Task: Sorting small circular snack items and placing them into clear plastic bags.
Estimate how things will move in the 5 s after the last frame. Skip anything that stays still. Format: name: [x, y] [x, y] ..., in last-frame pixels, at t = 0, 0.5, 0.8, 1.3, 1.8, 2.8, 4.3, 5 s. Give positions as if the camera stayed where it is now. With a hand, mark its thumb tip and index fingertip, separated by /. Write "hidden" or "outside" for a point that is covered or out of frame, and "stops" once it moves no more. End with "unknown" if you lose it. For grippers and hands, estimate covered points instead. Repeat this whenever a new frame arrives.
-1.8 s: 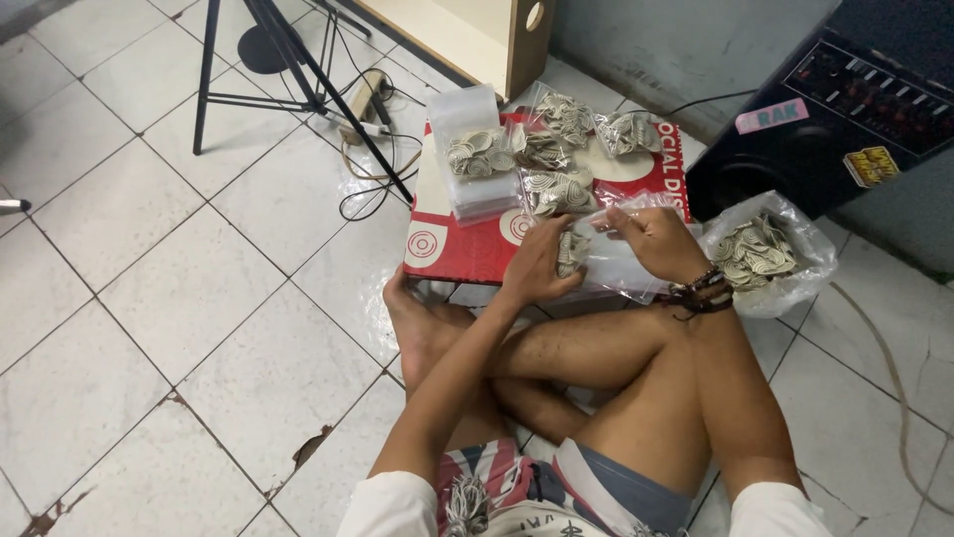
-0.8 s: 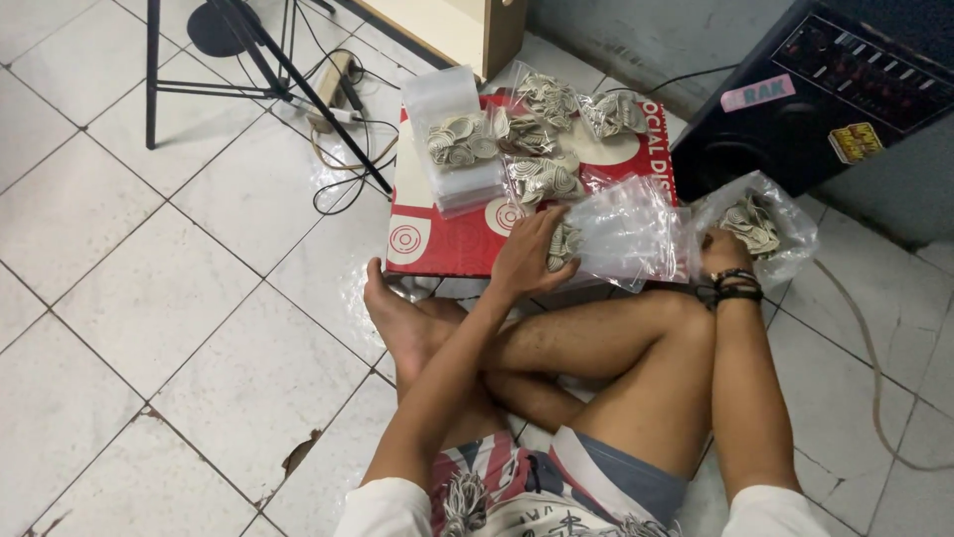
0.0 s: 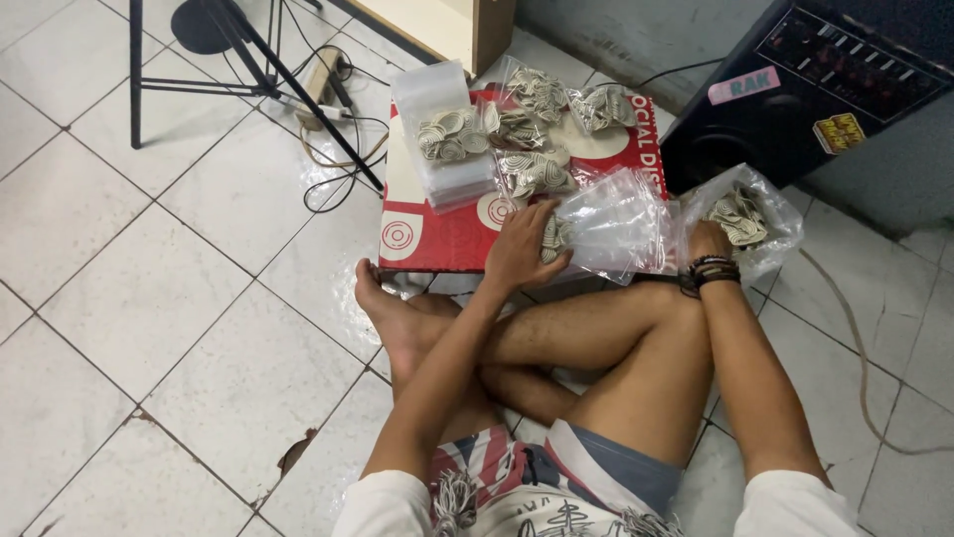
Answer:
handful of round beige crackers: hidden hidden hidden hidden hidden [709, 221] [615, 212] [591, 217]
right hand: [691, 230]/[695, 240] [689, 225]/[690, 236] [692, 235]/[693, 242] [697, 235]/[698, 241] [700, 236]/[696, 243] [709, 225]/[720, 215] [632, 208]/[634, 198] [596, 231]/[603, 218]

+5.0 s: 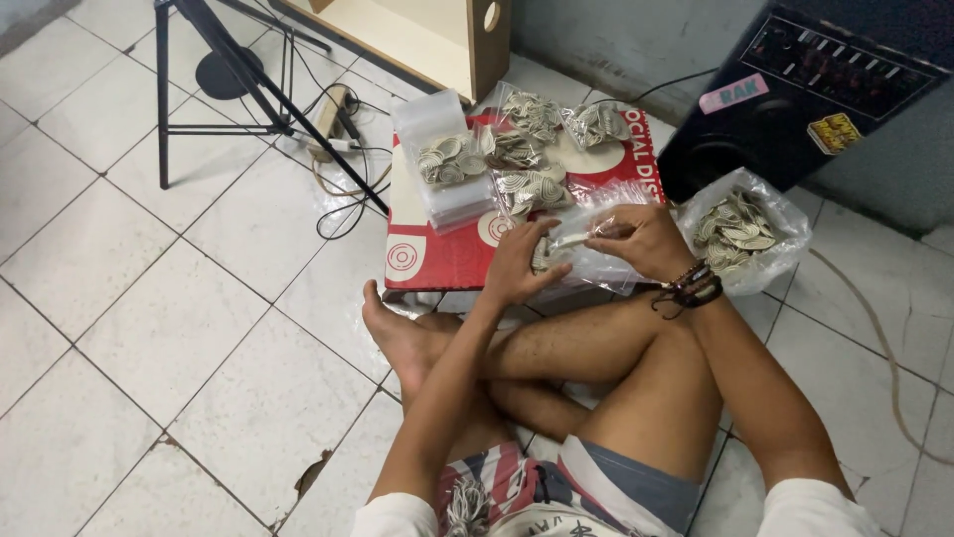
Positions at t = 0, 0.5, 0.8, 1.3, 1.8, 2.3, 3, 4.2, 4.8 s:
left hand: [572, 273]/[560, 221] [551, 262]/[560, 225] [551, 250]/[548, 216] [573, 264]/[551, 209] [576, 269]/[550, 210] [567, 272]/[548, 233] [571, 277]/[544, 241] [595, 275]/[578, 201] [587, 282]/[572, 203]
right hand: [590, 247]/[596, 234] [590, 252]/[587, 230] [618, 241]/[588, 236] [617, 235]/[612, 235] [626, 219]/[626, 222] [604, 235]/[614, 237] [575, 259]/[577, 256] [592, 259]/[577, 233] [593, 237]/[589, 243]

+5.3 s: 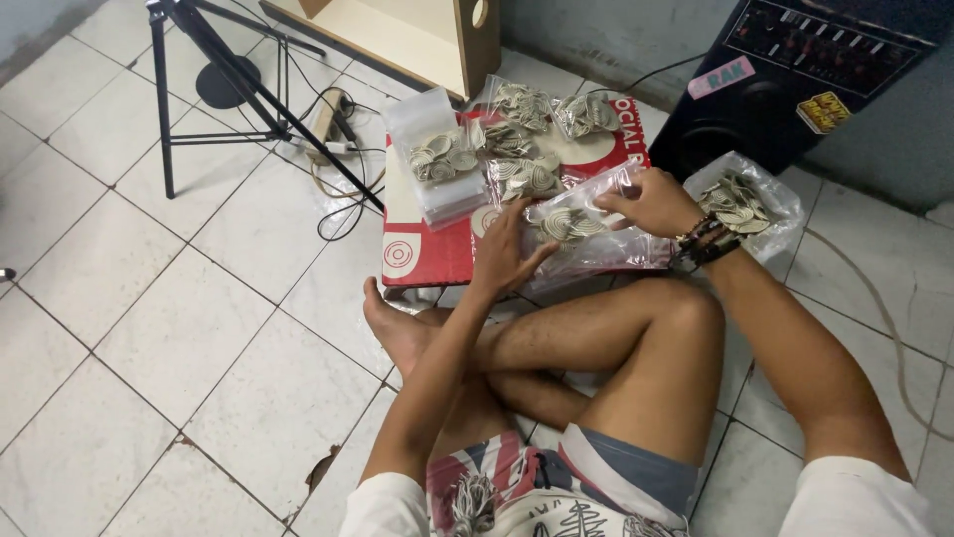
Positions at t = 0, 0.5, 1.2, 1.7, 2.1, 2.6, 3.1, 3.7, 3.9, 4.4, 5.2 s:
small clear plastic snack bag: [577, 215] [578, 226] [563, 232] [559, 227] [558, 230] [557, 229] [558, 227] [558, 225] [557, 222] [557, 226] [565, 240]
left hand: [559, 247]/[530, 200] [565, 267]/[556, 200] [552, 266]/[541, 207] [555, 261]/[537, 207] [553, 268]/[538, 210] [551, 268]/[535, 211] [553, 264]/[539, 211] [550, 263]/[537, 216] [548, 260]/[536, 213] [550, 263]/[536, 218] [556, 272]/[543, 224]
right hand: [602, 201]/[609, 201] [593, 208]/[594, 203] [691, 239]/[690, 210] [695, 237]/[696, 249] [695, 243]/[697, 242] [690, 236]/[703, 220] [698, 256]/[697, 230] [697, 243]/[695, 236] [694, 250]/[694, 240] [676, 237]/[678, 236] [695, 231]/[700, 222]

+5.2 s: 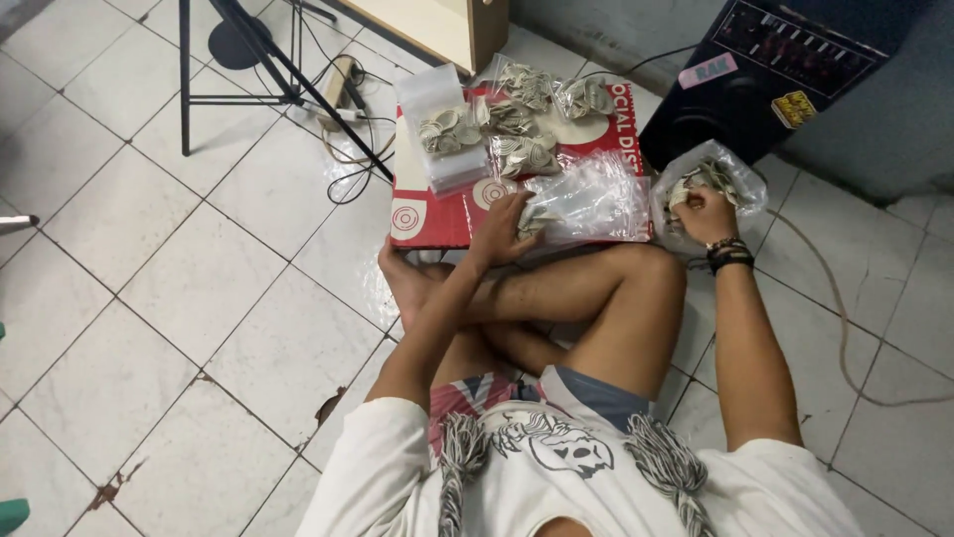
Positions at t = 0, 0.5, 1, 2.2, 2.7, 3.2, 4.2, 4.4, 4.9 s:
handful of round beige crackers: [683, 195] [706, 198] [686, 190] [601, 197] [573, 208] [553, 216] hidden hidden hidden
right hand: [676, 206]/[682, 198] [693, 211]/[708, 202] [677, 194]/[707, 179] [593, 210]/[603, 181] [583, 207]/[583, 188] [574, 216]/[572, 205] [579, 213]/[573, 224] [561, 218]/[556, 232] [565, 208]/[558, 195]

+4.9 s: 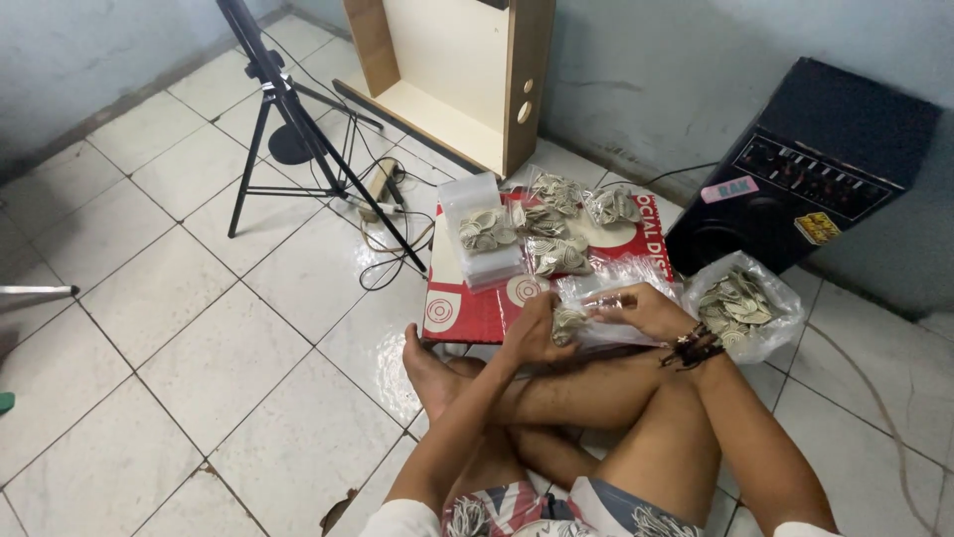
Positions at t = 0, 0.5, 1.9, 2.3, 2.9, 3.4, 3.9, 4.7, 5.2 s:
small clear plastic snack bag: [580, 318] [583, 312] [580, 304] [592, 298] [588, 297] [593, 307] [588, 309] [580, 298] [583, 298]
left hand: [577, 349]/[557, 301] [578, 344]/[562, 297] [583, 334]/[557, 276] [591, 334]/[560, 276] [588, 325]/[557, 282] [589, 345]/[570, 283] [584, 342]/[571, 287] [585, 329]/[562, 282] [590, 330]/[569, 287]
right hand: [601, 316]/[592, 303] [599, 303]/[587, 300] [594, 305]/[609, 317] [607, 298]/[616, 309] [603, 296]/[602, 296] [610, 298]/[603, 296] [605, 307]/[600, 305] [729, 295]/[732, 296] [704, 317]/[705, 329]

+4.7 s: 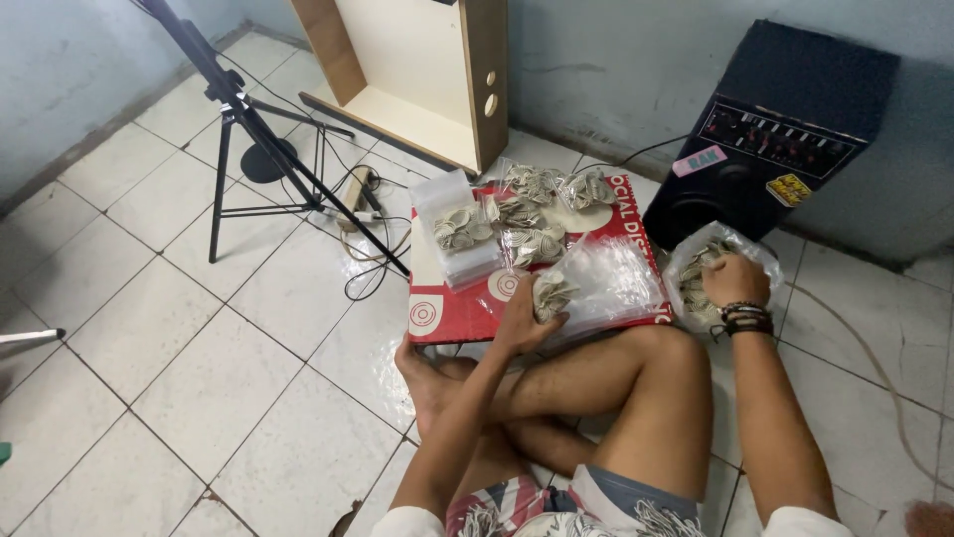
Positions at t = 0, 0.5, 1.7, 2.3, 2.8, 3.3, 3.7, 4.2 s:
handful of round beige crackers: hidden hidden hidden hidden hidden [699, 281] [703, 289] [727, 267]
right hand: [713, 267]/[715, 268] [692, 292]/[694, 304] [687, 291]/[693, 302] [681, 290]/[687, 294] [689, 280]/[687, 299] [702, 277]/[709, 274] [707, 288]/[715, 282] [735, 270]/[744, 265]

